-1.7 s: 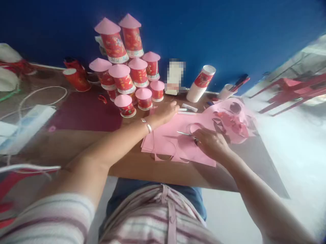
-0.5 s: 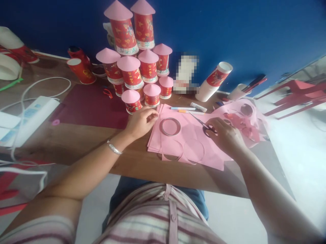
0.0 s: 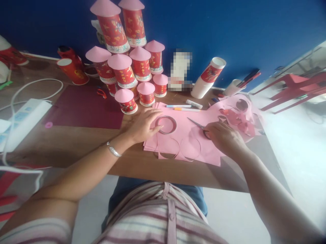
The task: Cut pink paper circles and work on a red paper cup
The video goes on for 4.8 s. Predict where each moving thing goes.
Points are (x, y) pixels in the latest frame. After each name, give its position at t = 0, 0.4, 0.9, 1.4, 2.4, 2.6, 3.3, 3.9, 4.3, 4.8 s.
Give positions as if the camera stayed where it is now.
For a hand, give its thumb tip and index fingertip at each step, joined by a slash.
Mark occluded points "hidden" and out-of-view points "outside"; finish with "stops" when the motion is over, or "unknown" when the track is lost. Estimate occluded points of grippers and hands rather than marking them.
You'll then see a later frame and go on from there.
white marker with yellow end: (190, 110) (190, 110) (188, 107) (190, 105) (198, 102) (198, 102) (198, 103) (187, 98) (171, 98) (165, 99)
left hand: (162, 125)/(165, 114) (161, 122)/(162, 111) (172, 114)/(174, 103) (175, 108)/(175, 108) (157, 123)/(162, 107) (159, 122)/(162, 111) (168, 133)/(168, 118) (169, 133)/(167, 119) stops
right hand: (211, 130)/(205, 131) (190, 111)/(188, 111) (188, 109)/(184, 108) (197, 99)/(198, 99) (194, 102)/(191, 102) (194, 102)/(191, 102) (193, 103)/(190, 102) (180, 95)/(184, 101) (163, 99)/(171, 103) (153, 100)/(165, 102)

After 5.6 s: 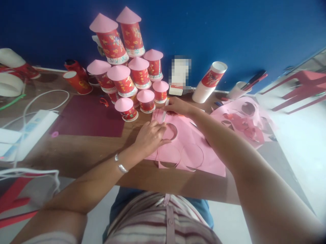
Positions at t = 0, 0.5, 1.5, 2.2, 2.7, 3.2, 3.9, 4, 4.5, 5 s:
white marker with yellow end: (166, 110) (172, 113) (190, 122) (183, 149) (188, 147) (180, 86) (190, 88) (187, 104) (175, 123) (175, 122)
right hand: (158, 111)/(165, 111) (166, 110)/(175, 115) (184, 122)/(185, 124) (182, 150)/(181, 150) (187, 150)/(179, 147) (179, 98)/(173, 93) (187, 103)/(176, 92) (186, 117)/(173, 103) (173, 136)/(164, 123) (169, 136)/(165, 123)

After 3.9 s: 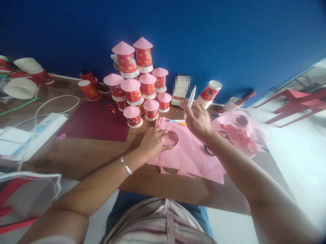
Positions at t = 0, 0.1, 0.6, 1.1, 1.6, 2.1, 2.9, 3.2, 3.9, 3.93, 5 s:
white marker with yellow end: (191, 100) (188, 114) (176, 130) (177, 130) (176, 129) (156, 131) (152, 127) (154, 126) (156, 126) (156, 127) (152, 149)
left hand: (171, 147)/(167, 138) (171, 147)/(168, 135) (168, 147)/(166, 133) (169, 146)/(168, 132) (175, 123)/(175, 125) (151, 127)/(154, 127) (159, 129)/(159, 128) (161, 128)/(159, 128) (162, 129)/(162, 129) (162, 129)/(161, 129) (156, 149)/(158, 146)
right hand: (188, 113)/(178, 103) (187, 125)/(176, 112) (174, 143)/(167, 130) (171, 143)/(167, 130) (173, 142)/(168, 131) (173, 142)/(168, 127) (172, 145)/(169, 130) stops

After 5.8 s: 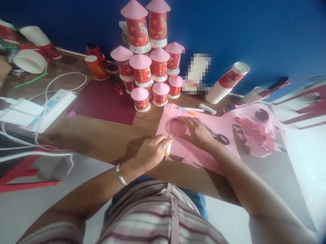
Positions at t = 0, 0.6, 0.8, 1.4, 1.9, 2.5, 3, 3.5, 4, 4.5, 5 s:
thin roll of tape: (177, 127) (177, 127) (177, 127) (177, 127) (177, 127) (179, 127) (177, 125) (164, 115) (175, 121) (177, 126) (177, 126)
white marker with yellow end: (169, 147) (174, 149) (175, 148) (173, 112) (176, 119) (181, 122) (217, 122) (221, 117) (222, 120) (218, 119) (213, 119)
left hand: (163, 143)/(173, 142) (168, 145)/(176, 145) (169, 144)/(177, 144) (178, 112)/(177, 113) (184, 121)/(183, 121) (192, 126)/(191, 123) (177, 132)/(182, 122) (166, 125)/(164, 108) (174, 129)/(177, 111) (179, 135)/(182, 120) (178, 135)/(181, 122)
right hand: (176, 134)/(176, 117) (177, 134)/(176, 117) (178, 134)/(176, 117) (177, 133)/(178, 116) (180, 136)/(178, 113) (188, 126)/(183, 117) (203, 115)/(199, 113) (214, 109)/(209, 107) (207, 112)/(208, 119) (205, 111)/(207, 117) (201, 113)/(203, 119)

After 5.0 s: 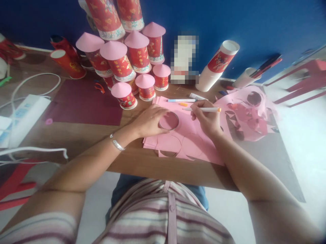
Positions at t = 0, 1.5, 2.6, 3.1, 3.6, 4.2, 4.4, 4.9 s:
thin roll of tape: (168, 121) (168, 122) (168, 121) (168, 121) (168, 121) (167, 122) (168, 122) (162, 106)
white marker with yellow end: (204, 109) (201, 113) (181, 144) (182, 143) (187, 144) (197, 130) (197, 128) (198, 123)
left hand: (170, 130)/(172, 115) (166, 128)/(173, 115) (165, 129)/(170, 113) (165, 129)/(170, 113) (166, 129)/(169, 114) (166, 128)/(171, 112) (168, 133)/(173, 113) (163, 116)/(162, 94)
right hand: (190, 105)/(193, 110) (188, 110)/(190, 114) (176, 143)/(172, 141) (177, 142)/(174, 140) (178, 140)/(177, 140) (190, 128)/(185, 126) (190, 126)/(186, 125) (190, 125)/(188, 115)

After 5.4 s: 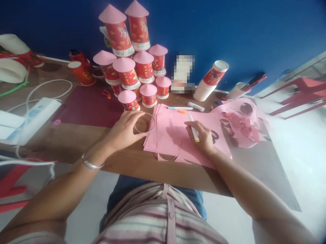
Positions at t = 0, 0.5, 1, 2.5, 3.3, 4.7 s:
thin roll of tape: (145, 123) (124, 125) (115, 123) stops
white marker with yellow end: (194, 127) (195, 123) (185, 113) (207, 118) (193, 112) (183, 107)
yellow marker cap: (182, 112) (182, 112) (182, 112) (183, 112) (180, 111) (172, 106)
left hand: (148, 132)/(147, 114) (128, 132)/(126, 118) (128, 129)/(127, 117) (184, 113)/(182, 113) (183, 113)/(180, 112) (169, 112)/(171, 112)
right hand: (189, 127)/(184, 125) (191, 124)/(187, 122) (188, 113)/(181, 112) (204, 110)/(200, 118) (197, 111)/(196, 115) (196, 122)/(198, 124)

